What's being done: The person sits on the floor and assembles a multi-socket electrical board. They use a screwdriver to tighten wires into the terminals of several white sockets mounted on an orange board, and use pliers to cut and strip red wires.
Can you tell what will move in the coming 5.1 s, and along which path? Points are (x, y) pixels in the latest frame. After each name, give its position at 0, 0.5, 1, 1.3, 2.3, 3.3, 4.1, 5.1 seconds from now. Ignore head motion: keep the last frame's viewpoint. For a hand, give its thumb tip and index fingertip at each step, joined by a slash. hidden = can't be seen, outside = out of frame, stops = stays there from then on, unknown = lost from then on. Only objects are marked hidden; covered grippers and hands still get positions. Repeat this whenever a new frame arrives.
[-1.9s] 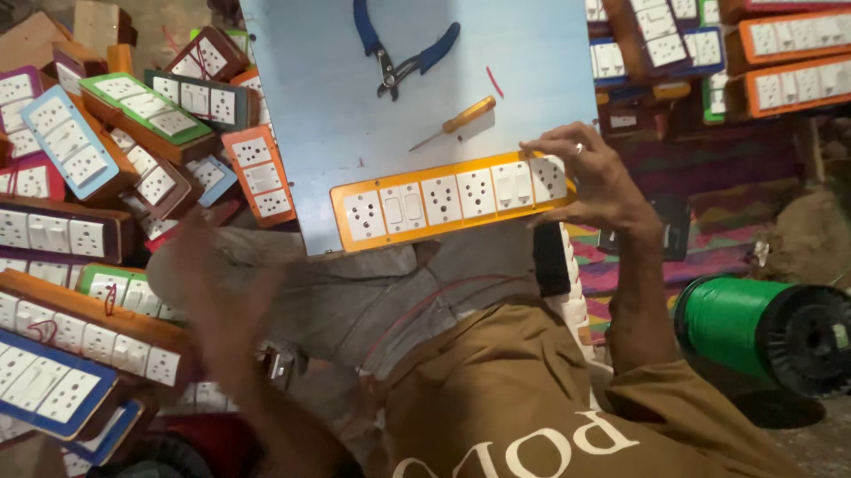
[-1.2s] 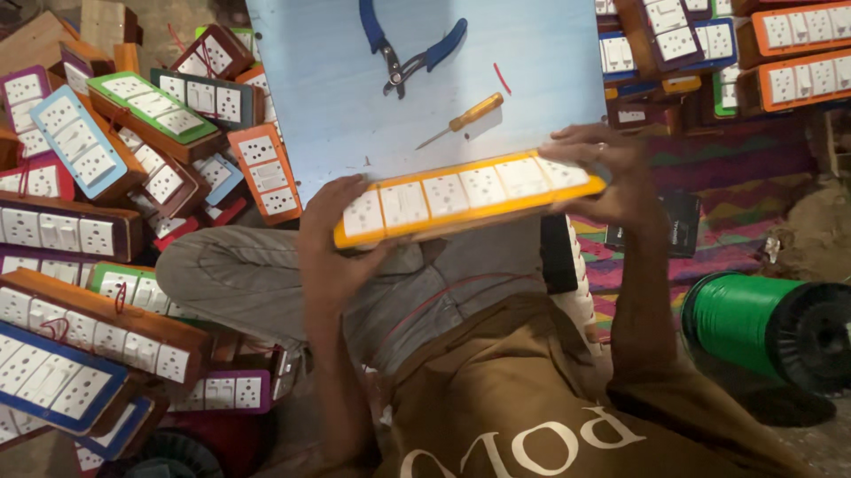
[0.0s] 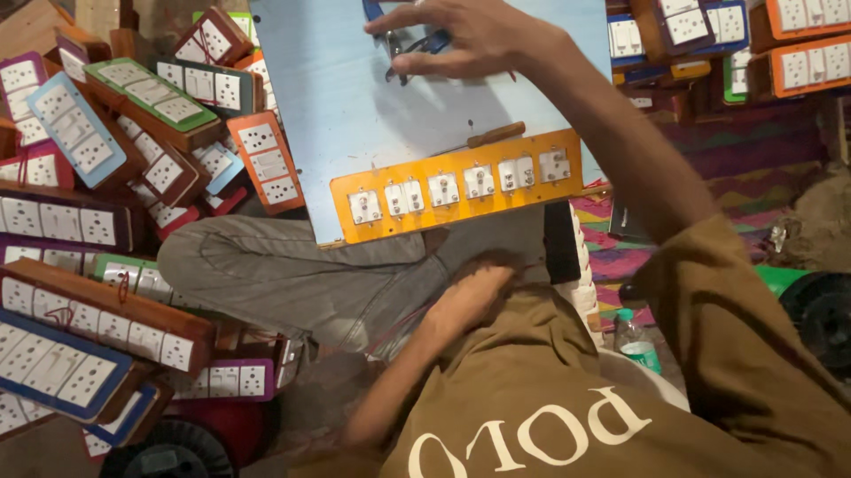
blue-handled pliers: (406, 46) (467, 127) (543, 228) (545, 241) (528, 251) (501, 71) stops
long red wire: (423, 303) (537, 233) (511, 197) (512, 213) (462, 229) (524, 207) (522, 230) (523, 252)
left hand: (505, 288)/(513, 275) (515, 251)/(521, 252) (501, 208)/(500, 198) (503, 220)/(496, 206) (482, 222)/(455, 235) (513, 225)/(515, 219) (527, 248)/(516, 245) (511, 264)/(512, 263)

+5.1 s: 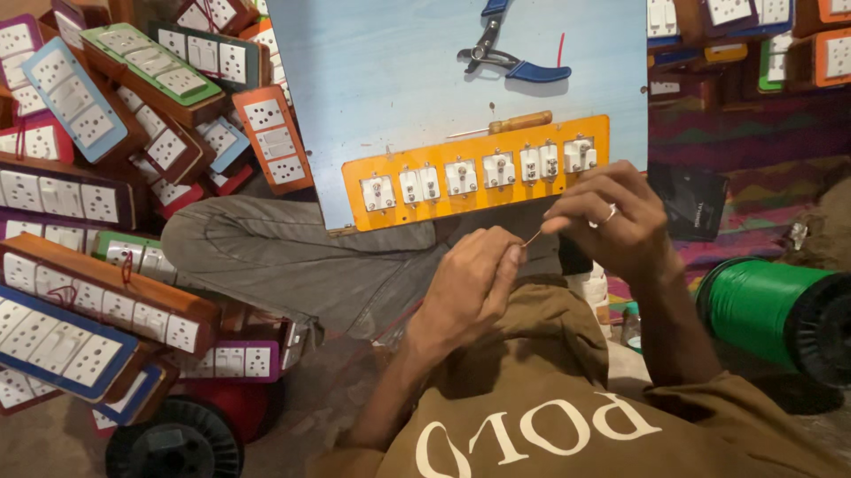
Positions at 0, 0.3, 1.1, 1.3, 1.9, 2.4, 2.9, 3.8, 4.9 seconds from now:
orange six-module socket board: (477, 173) (477, 173) (467, 124) (455, 99) (411, 45) (410, 56) (423, 74) (412, 83) (478, 176)
yellow-handled screwdriver: (508, 125) (508, 125) hidden hidden (511, 164) (406, 145) (749, 115) (367, 219) (562, 174)
long red wire: (528, 240) (522, 218) (412, 196) (386, 191) (341, 218) (348, 243) (264, 116) (335, 256) (452, 151)
left hand: (515, 253)/(516, 252) (502, 234)/(508, 217) (470, 181)/(422, 104) (463, 148)/(406, 66) (408, 112)/(289, 20) (405, 127)/(283, 48) (402, 157)/(299, 91) (387, 165)/(283, 81) (470, 216)/(448, 144)
right hand: (536, 219)/(556, 208) (561, 192)/(582, 199) (603, 139)/(598, 157) (569, 151)/(570, 164) (514, 165)/(517, 149) (401, 150)/(400, 130) (726, 137)/(729, 110) (382, 225)/(358, 224) (544, 174)/(557, 160)

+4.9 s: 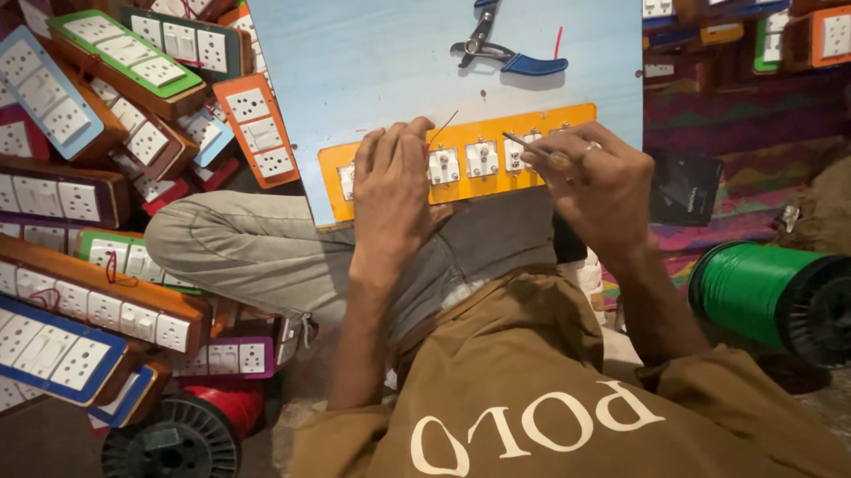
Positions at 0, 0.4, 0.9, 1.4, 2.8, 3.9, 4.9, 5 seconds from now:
yellow-handled screwdriver: (545, 155) (529, 154) (513, 148) (548, 82) (592, 167) (553, 157) (602, 147) (593, 150)
long red wire: (433, 135) (436, 133) (435, 134) (432, 172) (370, 268) (381, 266) (396, 256) (394, 256)
left hand: (454, 203)/(429, 128) (462, 195)/(427, 131) (461, 199)/(430, 129) (428, 188)/(445, 197) (457, 173)/(448, 158) (484, 168)/(474, 159) (508, 183)/(524, 143) (522, 179)/(532, 140)
right hand: (527, 158)/(541, 142) (517, 159)/(531, 148) (513, 152)/(540, 154) (548, 85)/(553, 99) (555, 149)/(568, 155) (519, 162)/(527, 150) (618, 132)/(638, 97) (633, 134)/(670, 111)

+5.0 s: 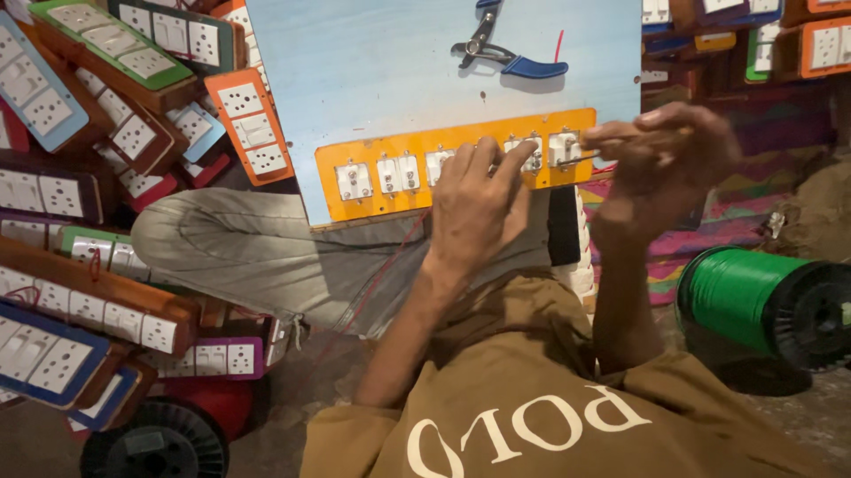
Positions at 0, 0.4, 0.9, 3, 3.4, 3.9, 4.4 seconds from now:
blue-handled pliers: (495, 49) (495, 49) (495, 49) hidden (473, 226) (410, 228) (458, 268)
yellow-handled screwdriver: (598, 154) (592, 151) (589, 161) (475, 120) stops
long red wire: (394, 259) (398, 254) (398, 255) (405, 273) (383, 183) (367, 197) (425, 247)
left hand: (523, 182)/(535, 143) (547, 165)/(544, 148) (543, 163)/(539, 148) (517, 193)/(509, 163) (367, 196)/(356, 182) (378, 199)/(367, 190) (427, 261)/(401, 273)
right hand: (636, 138)/(674, 117) (583, 150)/(628, 139) (597, 162)/(615, 147) unknown

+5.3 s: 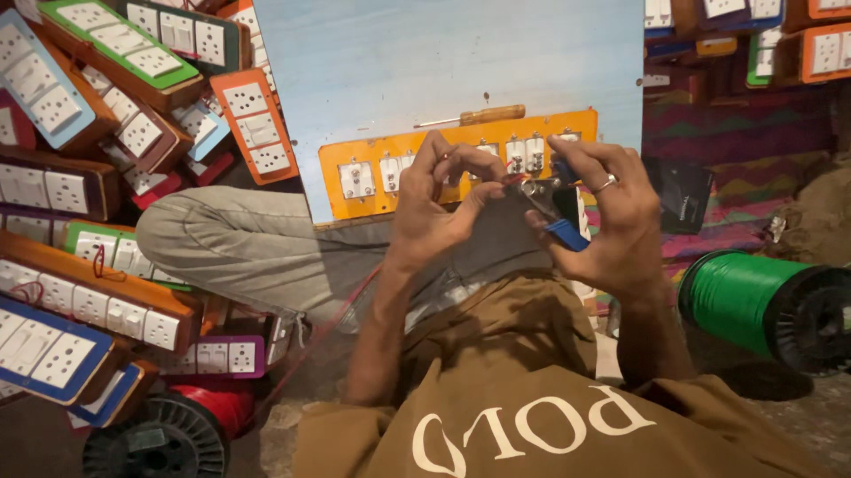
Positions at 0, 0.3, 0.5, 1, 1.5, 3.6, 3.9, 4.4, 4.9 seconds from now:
blue-handled pliers: (553, 212) (555, 205) (545, 208) (576, 152) (474, 49) stops
long red wire: (359, 292) (355, 289) (366, 295) (358, 303) (369, 298) (470, 334) (506, 318) (490, 328) (340, 245)
short red wire piece: (512, 177) (523, 166) (513, 164) (513, 157) (517, 165) (459, 175) stops
left hand: (502, 182)/(458, 172) (508, 189)/(477, 172) (515, 179)/(475, 179) (490, 175)/(456, 164) (462, 200)/(441, 189) (245, 342)/(211, 295) (467, 268)/(470, 240) (415, 265)/(430, 237) (394, 193)/(396, 186)
right hand: (533, 212)/(555, 139) (542, 219)/(557, 176) (531, 227)/(538, 202) (536, 175)/(563, 122) (479, 203)/(469, 193) unknown

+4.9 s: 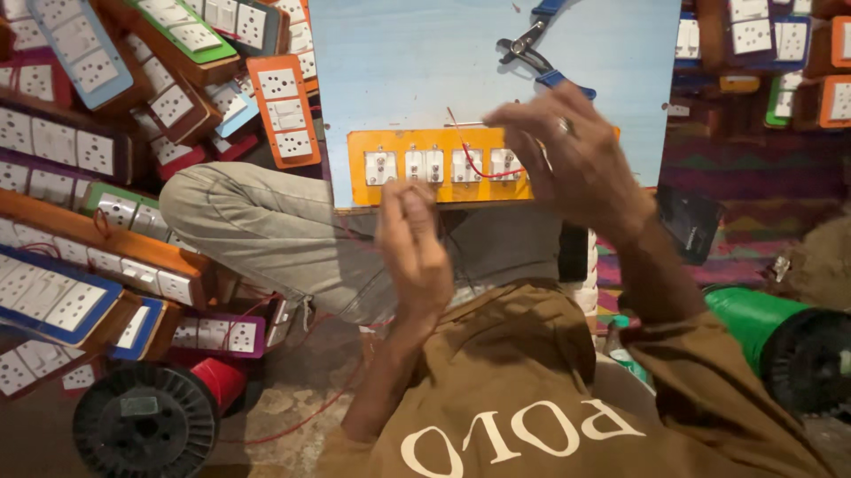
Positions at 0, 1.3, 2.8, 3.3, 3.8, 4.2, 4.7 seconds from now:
long red wire: (366, 239) (516, 233) (506, 239) (507, 239) (490, 238) (467, 220) (288, 435)
short red wire piece: (495, 175) (536, 164) (528, 163) (533, 165) (529, 165) (523, 160) (517, 165)
left hand: (428, 192)/(430, 185) (516, 203)/(530, 185) (505, 193)/(499, 211) (507, 194)/(502, 210) (497, 194)/(495, 212) (491, 191)/(502, 173) (482, 169)/(444, 186)
right hand: (500, 137)/(497, 123) (611, 201)/(618, 181) (571, 210)/(562, 223) (563, 205)/(569, 205) (572, 202)/(568, 222) (573, 195)/(580, 186) (569, 129)/(563, 131)

